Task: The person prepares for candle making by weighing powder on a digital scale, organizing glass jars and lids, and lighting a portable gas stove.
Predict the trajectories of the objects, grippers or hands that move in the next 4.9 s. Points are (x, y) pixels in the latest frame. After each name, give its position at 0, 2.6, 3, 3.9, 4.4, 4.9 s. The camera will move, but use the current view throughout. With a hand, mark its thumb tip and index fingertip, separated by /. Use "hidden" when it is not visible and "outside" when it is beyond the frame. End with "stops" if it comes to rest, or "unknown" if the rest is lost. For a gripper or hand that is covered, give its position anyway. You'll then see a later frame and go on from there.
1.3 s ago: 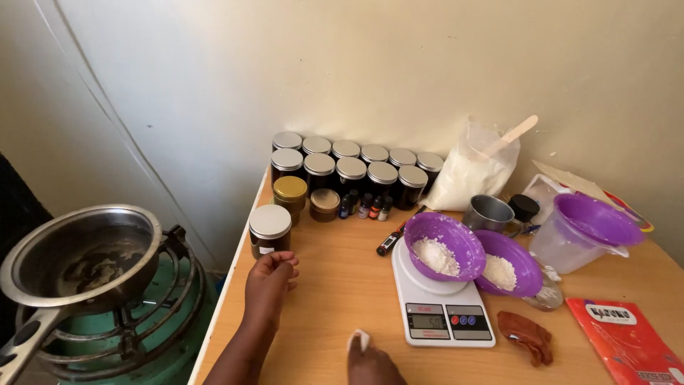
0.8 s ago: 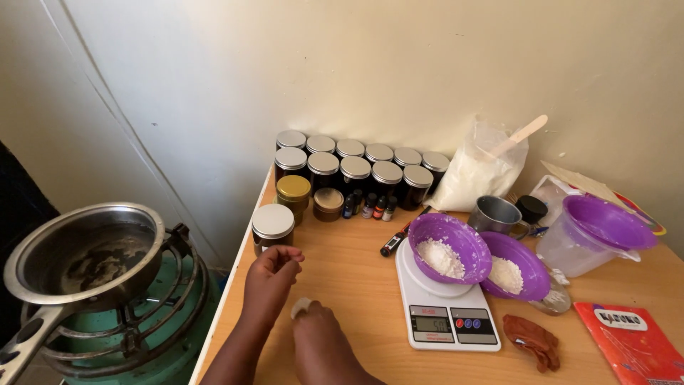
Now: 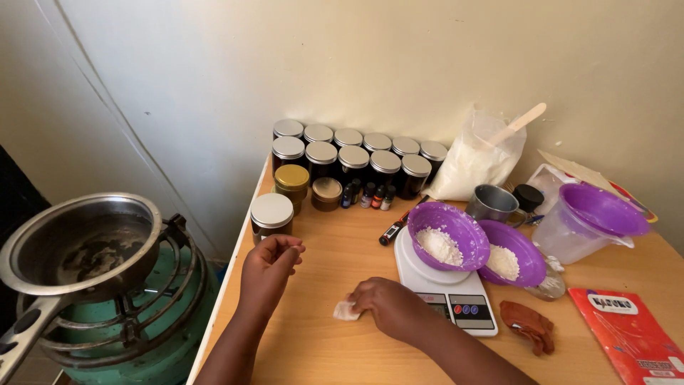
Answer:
crumpled white tissue: (346, 310) hidden (353, 293) hidden hidden (333, 320)
left hand: (296, 249)/(301, 246) (244, 232)/(257, 241) (346, 268)/(343, 274) (338, 267)/(344, 271) (330, 262)/(336, 268) (326, 256)/(331, 263)
right hand: (369, 304)/(349, 312) outside (363, 296)/(356, 283) (333, 322)/(318, 310) (323, 350)/(311, 343) (341, 312)/(332, 297)

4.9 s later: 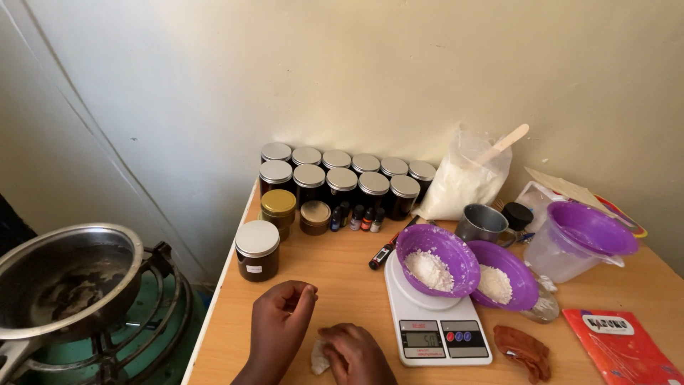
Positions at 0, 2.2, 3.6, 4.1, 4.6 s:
crumpled white tissue: (320, 356) hidden (553, 284) (564, 294) (564, 294)
left hand: (310, 289)/(317, 295) (292, 282)/(300, 289) (317, 291)/(315, 318) (313, 287)/(324, 313) (383, 304)/(392, 304)
right hand: (328, 346)/(319, 331) (482, 360)/(466, 356) (555, 287)/(559, 277) (511, 310)/(501, 304) (468, 324)/(471, 304)

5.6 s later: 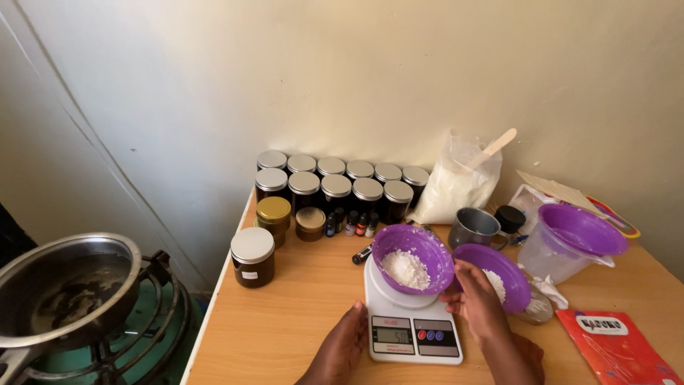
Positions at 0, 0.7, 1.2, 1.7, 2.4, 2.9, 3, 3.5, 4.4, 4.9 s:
powder-dusted purple bowl of white powder: (413, 260) (414, 257) (426, 275) (398, 309) (402, 296) (407, 290) (407, 289) (403, 294) (337, 258) (313, 243)
metal mug: (474, 228) (474, 228) (474, 228) (474, 228) (474, 228) (474, 228) (474, 228) (474, 228) (469, 227) (468, 214)
left hand: (358, 304)/(378, 302) (355, 301)/(368, 301) (359, 302)/(364, 294) (362, 302)/(383, 296) (354, 298)/(385, 302) (355, 299)/(386, 323) (355, 298)/(388, 324) (348, 294)/(375, 320) (310, 275)/(327, 272) (279, 264)/(296, 254)
right hand: (460, 268)/(453, 263) (443, 265)/(441, 254) (461, 277)/(455, 257) (429, 296)/(423, 273) (439, 292)/(434, 273) (447, 291)/(443, 272) (446, 291)/(443, 272) (441, 291)/(433, 276) (488, 222)/(490, 229) (491, 211)/(493, 208)

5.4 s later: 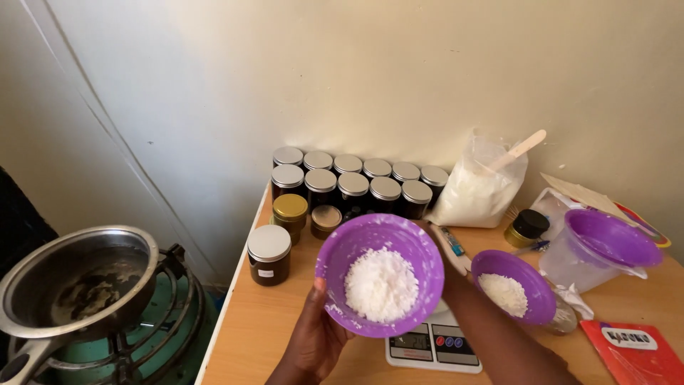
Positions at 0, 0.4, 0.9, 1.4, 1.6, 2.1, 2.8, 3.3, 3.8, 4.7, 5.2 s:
powder-dusted purple bowl of white powder: (379, 275) (389, 284) (392, 285) (404, 295) (408, 295) (424, 281) (489, 233) (503, 250) (501, 243) (486, 246) (486, 246)
purple bowl of white flakes: (513, 288) (513, 288) (513, 288) (516, 299) (515, 307) (522, 319) stops
metal mug: (410, 243) (332, 265) (347, 268) stops
left hand: (317, 282)/(351, 262) (337, 284)/(370, 275) (349, 283)/(372, 283) (362, 291)/(381, 292) (370, 295)/(385, 294) (374, 303)/(381, 293) (359, 291)/(381, 302) (357, 293)/(381, 300) (356, 296)/(379, 301) (356, 294)/(380, 301) (392, 314)/(409, 311)
right hand: (405, 231)/(399, 245) (411, 230)/(402, 237) (507, 244)/(498, 247) (550, 302)/(536, 288) (528, 290)/(536, 283) (457, 270)/(446, 266) (512, 238)/(508, 236) (531, 258)/(519, 256) (529, 243)/(529, 237) (527, 256)/(526, 258) (522, 279)/(533, 272)

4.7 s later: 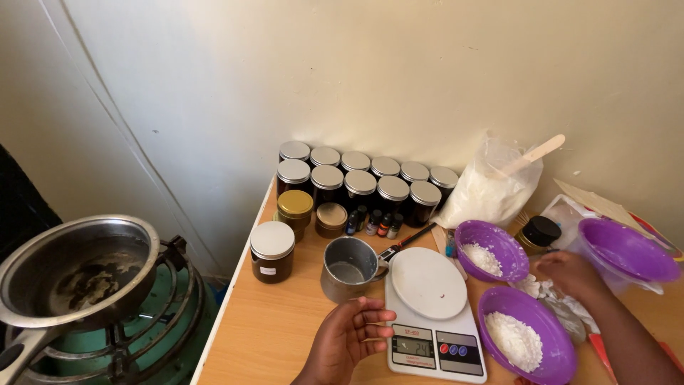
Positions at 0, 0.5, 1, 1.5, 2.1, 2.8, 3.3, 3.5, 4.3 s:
small white tissue wad: (530, 286) (531, 272) (410, 313) (435, 344) (399, 365) (476, 301) (452, 327) (435, 330) (395, 347)
left hand: (359, 297)/(383, 304) (396, 320)/(413, 317) (369, 297)/(420, 315) outside/(441, 349) (405, 359)/(412, 343) (384, 339)/(388, 321) (392, 353)/(390, 321) (387, 350)/(389, 321) (383, 351)/(387, 318)
right hand: (536, 263)/(534, 265) (533, 288)/(545, 282) (413, 323)/(412, 317) (449, 323)/(440, 345) (409, 351)/(397, 347) (477, 314)/(480, 281) (458, 338)/(450, 316) (433, 336)/(436, 320) (401, 359)/(385, 346)

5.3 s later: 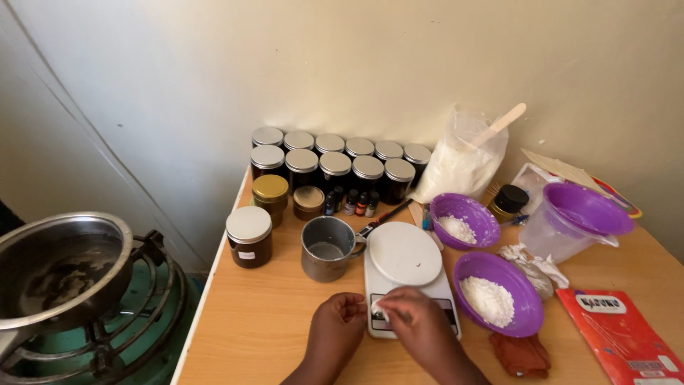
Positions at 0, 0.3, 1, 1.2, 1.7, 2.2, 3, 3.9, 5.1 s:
small white tissue wad: (379, 309) (375, 322) (458, 336) (465, 354) (439, 338) (394, 345) (391, 340) (402, 334) (440, 339)
left hand: (363, 317)/(364, 303) (366, 319)/(366, 302) (365, 323)/(369, 329) (373, 336)/(376, 339) (375, 317)/(372, 316) (377, 323)/(378, 311) (371, 332)/(386, 323) (394, 332)/(384, 309) (305, 266)/(332, 282)
right hand: (386, 314)/(377, 307) (377, 335)/(365, 326) (458, 331)/(450, 314) (458, 358)/(455, 343) (447, 348)/(436, 334) (397, 359)/(393, 344) (396, 334)/(389, 322) (399, 336)/(401, 324) (429, 344)/(428, 330)

